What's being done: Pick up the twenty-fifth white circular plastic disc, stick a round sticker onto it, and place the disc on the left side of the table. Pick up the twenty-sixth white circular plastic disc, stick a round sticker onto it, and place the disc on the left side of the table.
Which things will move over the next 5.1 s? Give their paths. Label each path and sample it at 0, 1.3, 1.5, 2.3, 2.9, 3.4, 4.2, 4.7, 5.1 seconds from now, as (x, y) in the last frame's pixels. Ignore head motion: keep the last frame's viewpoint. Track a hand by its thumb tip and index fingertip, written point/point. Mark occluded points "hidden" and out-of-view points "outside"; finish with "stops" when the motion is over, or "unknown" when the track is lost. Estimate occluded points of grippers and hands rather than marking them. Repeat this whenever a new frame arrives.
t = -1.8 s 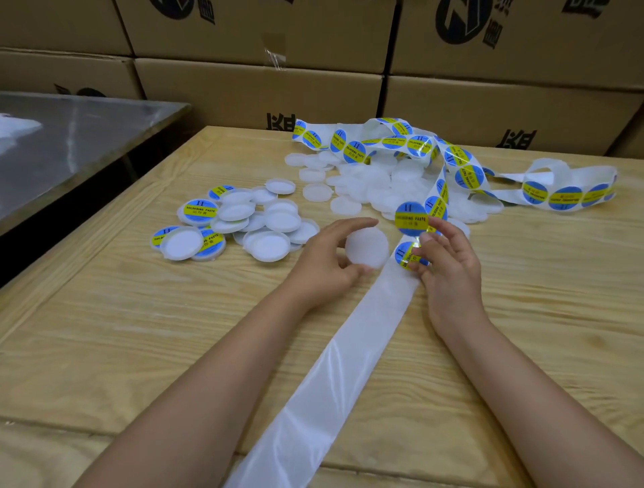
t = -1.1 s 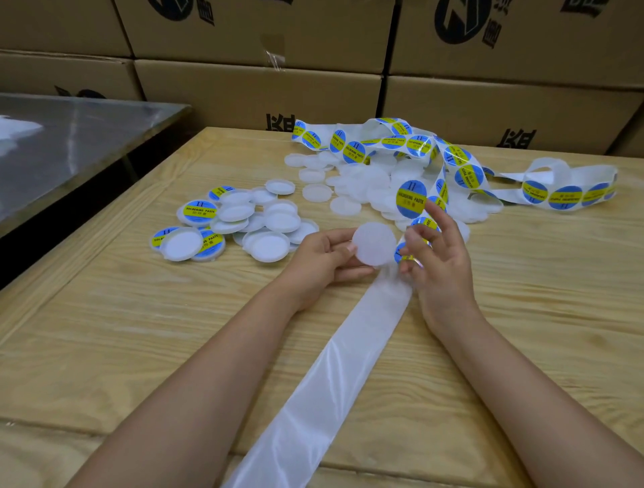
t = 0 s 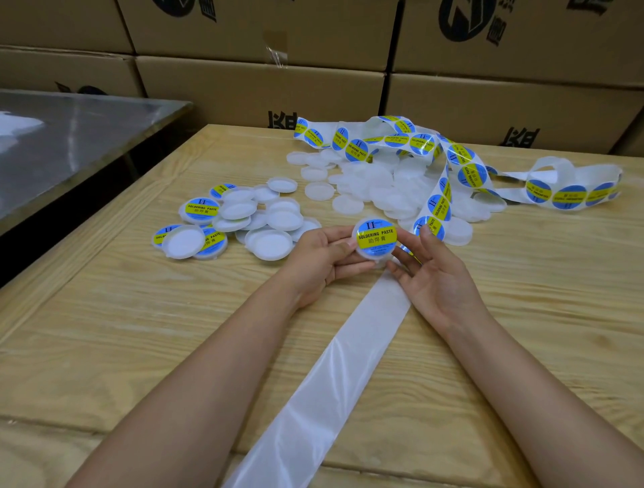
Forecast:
white plastic disc: (374, 240) (377, 246) (381, 247) (383, 244) (377, 262) (344, 217) (255, 207) (251, 216) (251, 216)
strip of round stickers on white backing: (388, 290) (388, 290) (388, 290) (388, 290) (388, 290) (388, 290) (412, 272) (408, 281) (402, 291)
round blue and yellow sticker: (376, 237) (378, 246) (381, 247) (383, 244) (377, 263) (345, 217) hidden hidden hidden
round blue and yellow sticker: hidden hidden hidden hidden hidden hidden (421, 251) (411, 263) (404, 276)
left hand: (358, 240)/(374, 232) (366, 247)/(379, 241) (372, 249)/(383, 241) (362, 240)/(376, 234) (380, 246)/(386, 245) (328, 207)/(341, 199) (269, 201)/(271, 201) (396, 270)/(403, 267) (391, 276)/(408, 247)
right hand: (418, 225)/(407, 230) (389, 246)/(417, 210) (396, 242)/(396, 237) (383, 244)/(398, 244) (387, 247)/(392, 253) (371, 258)/(393, 212) (425, 249)/(431, 225) (422, 266)/(407, 247) (411, 270)/(403, 258)

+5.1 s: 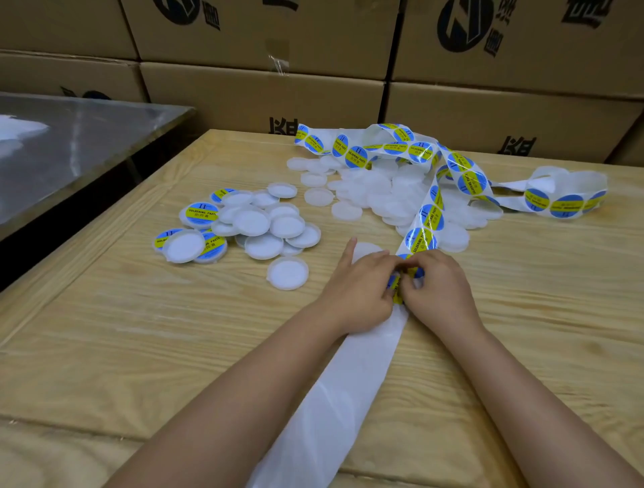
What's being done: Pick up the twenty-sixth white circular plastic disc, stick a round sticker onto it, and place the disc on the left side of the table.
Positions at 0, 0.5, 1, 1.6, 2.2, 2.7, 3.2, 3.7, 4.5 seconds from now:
white plastic disc: (366, 250) (366, 250) hidden hidden (368, 263) (371, 242) stops
round blue and yellow sticker: (401, 282) (398, 282) (398, 273) (403, 268) (406, 223) (399, 210) (396, 214) (370, 238) (368, 240)
left hand: (388, 282)/(405, 254) (383, 270)/(393, 258) (385, 261)/(390, 262) (373, 255)/(385, 251) (376, 270)/(360, 226) (357, 261)/(343, 199) (346, 234)/(356, 234) (347, 230)/(360, 234) (351, 231)/(361, 233)
right hand: (408, 276)/(401, 264) (398, 277)/(399, 266) (413, 249)/(415, 283) (395, 261)/(399, 260) (414, 245)/(415, 228) (391, 242)/(405, 214) (431, 222)/(411, 222) (416, 225)/(384, 238) (414, 227)/(381, 240)

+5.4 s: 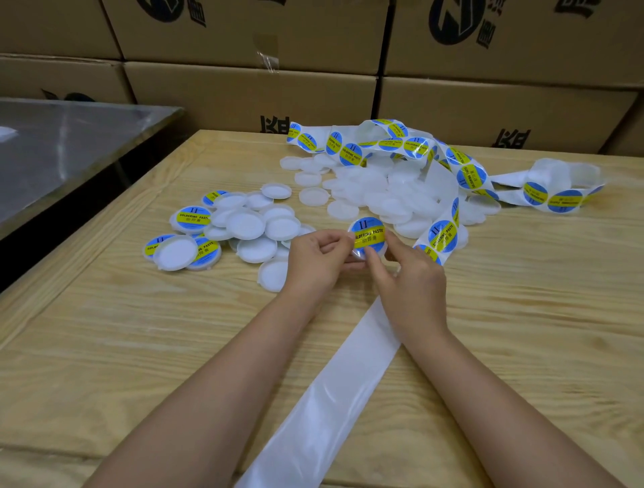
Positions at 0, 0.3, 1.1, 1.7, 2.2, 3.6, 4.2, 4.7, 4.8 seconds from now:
white plastic disc: (367, 237) (365, 238) (367, 240) (371, 239) (375, 241) (366, 253) (351, 252) (361, 244) (333, 228)
strip of round stickers on white backing: (381, 314) (381, 314) (381, 314) (381, 314) (381, 314) (381, 314) (381, 314) (381, 314) (401, 293)
round blue and yellow sticker: (367, 236) (365, 237) (368, 241) (372, 240) (376, 242) (366, 253) (352, 252) (361, 244) (334, 228)
left hand: (352, 236)/(359, 241) (349, 233)/(354, 238) (353, 234)/(356, 241) (356, 234)/(359, 238) (363, 238)/(364, 240) (372, 237)/(368, 238) (329, 222)/(343, 249) (352, 240)/(350, 218) (326, 226)/(323, 204)
right hand: (368, 250)/(380, 233) (385, 243)/(385, 234) (381, 242)/(383, 244) (384, 239)/(386, 239) (384, 239)/(387, 238) (388, 237)/(376, 243) (346, 257)/(346, 243) (398, 235)/(396, 218) (424, 231)/(432, 210)

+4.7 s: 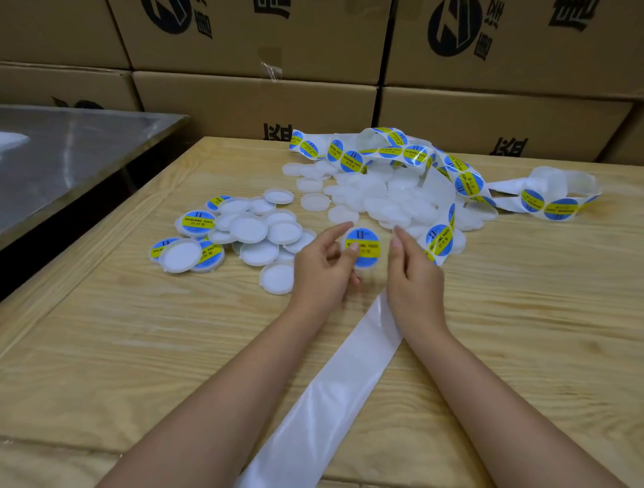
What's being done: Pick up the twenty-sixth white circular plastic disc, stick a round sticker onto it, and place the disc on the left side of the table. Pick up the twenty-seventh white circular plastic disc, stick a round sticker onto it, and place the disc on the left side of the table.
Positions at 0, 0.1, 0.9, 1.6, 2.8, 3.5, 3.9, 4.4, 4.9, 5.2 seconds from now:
white plastic disc: (360, 248) (333, 231) (268, 215) (274, 227) stops
white plastic disc: (343, 215) (343, 215) (343, 215) (343, 215) (343, 215) (357, 235) (357, 251) (377, 253) (371, 256) (368, 254)
strip of round stickers on white backing: (380, 312) (398, 294) (394, 290) (391, 300) (398, 284) (384, 286) stops
round blue and yellow sticker: (360, 248) (334, 231) hidden hidden hidden hidden hidden hidden hidden hidden
round blue and yellow sticker: (417, 265) (416, 265) (408, 270) (400, 275) (399, 245) (408, 239) (402, 234) (394, 227) (416, 242) (399, 235)
left hand: (351, 243)/(350, 222) (326, 229)/(324, 209) (288, 218)/(278, 210) (389, 282)/(388, 249) (393, 302)/(397, 253) (362, 241)/(352, 231) (369, 267)/(365, 227) (360, 250)/(371, 249) (357, 250)/(361, 255) (353, 249)/(358, 252)
right hand: (396, 239)/(394, 222) (421, 235)/(429, 214) (400, 268)/(410, 245) (395, 274)/(400, 259) (414, 241)/(412, 239) (421, 233)/(420, 236) (415, 234)/(411, 231) (415, 235)/(404, 227) (416, 238)/(429, 239) (412, 233)/(412, 232)

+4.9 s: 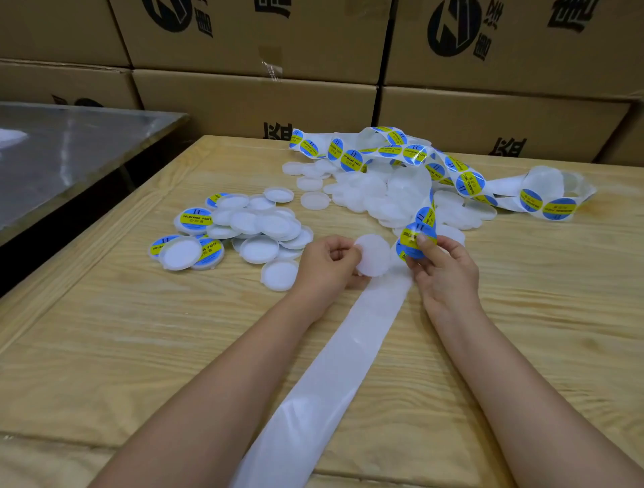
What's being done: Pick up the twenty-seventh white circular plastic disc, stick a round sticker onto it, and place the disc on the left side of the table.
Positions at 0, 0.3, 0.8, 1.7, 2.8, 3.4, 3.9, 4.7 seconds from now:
white plastic disc: (371, 255) (369, 252) (372, 246) (376, 247) (372, 245) (376, 246) (374, 242) (373, 238)
round blue and yellow sticker: (417, 240) (399, 234) (381, 244) (380, 246) (374, 246) (378, 248) (373, 242) (374, 238)
right hand: (416, 237)/(430, 237) (412, 231)/(412, 231) (389, 238)/(392, 238) (389, 240)/(393, 241) (386, 241)/(389, 239) (386, 242)/(389, 240) (387, 235)/(399, 220) (365, 243)/(386, 235)

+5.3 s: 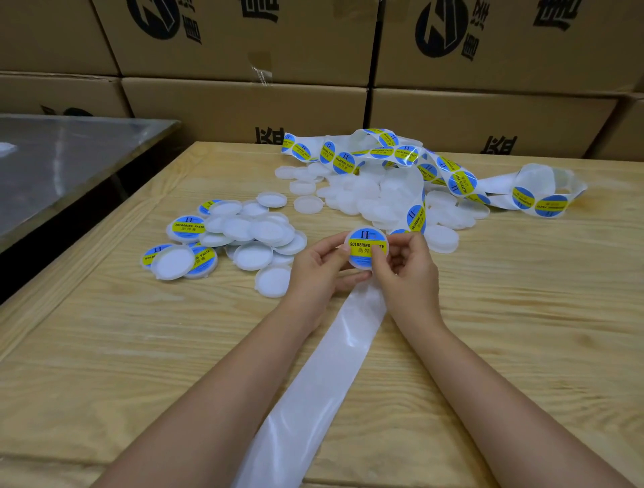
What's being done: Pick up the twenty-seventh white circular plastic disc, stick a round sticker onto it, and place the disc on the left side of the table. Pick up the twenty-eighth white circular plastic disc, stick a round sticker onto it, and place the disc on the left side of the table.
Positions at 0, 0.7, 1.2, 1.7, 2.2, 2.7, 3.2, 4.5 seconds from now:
white plastic disc: (366, 248) (285, 238) (282, 230) stops
white plastic disc: (442, 238) (442, 238) (443, 242) (436, 257) (453, 233) (369, 263) stops
strip of round stickers on white backing: (366, 299) (366, 299) (366, 299) (383, 281) (399, 290) (405, 342) (408, 304) (407, 306)
left hand: (349, 245)/(359, 234) (289, 236)/(294, 222) (288, 250)/(285, 236) (354, 298)/(371, 283) (372, 304)/(380, 298) (392, 317)/(388, 328) (397, 300)/(380, 311) (393, 289)/(368, 310)
right hand: (373, 246)/(387, 241) (416, 236)/(420, 226) (429, 256)/(447, 245) (417, 258)/(453, 242) (430, 228)/(466, 223) (347, 270)/(378, 230) (428, 247)/(421, 250) (394, 268)/(400, 259)

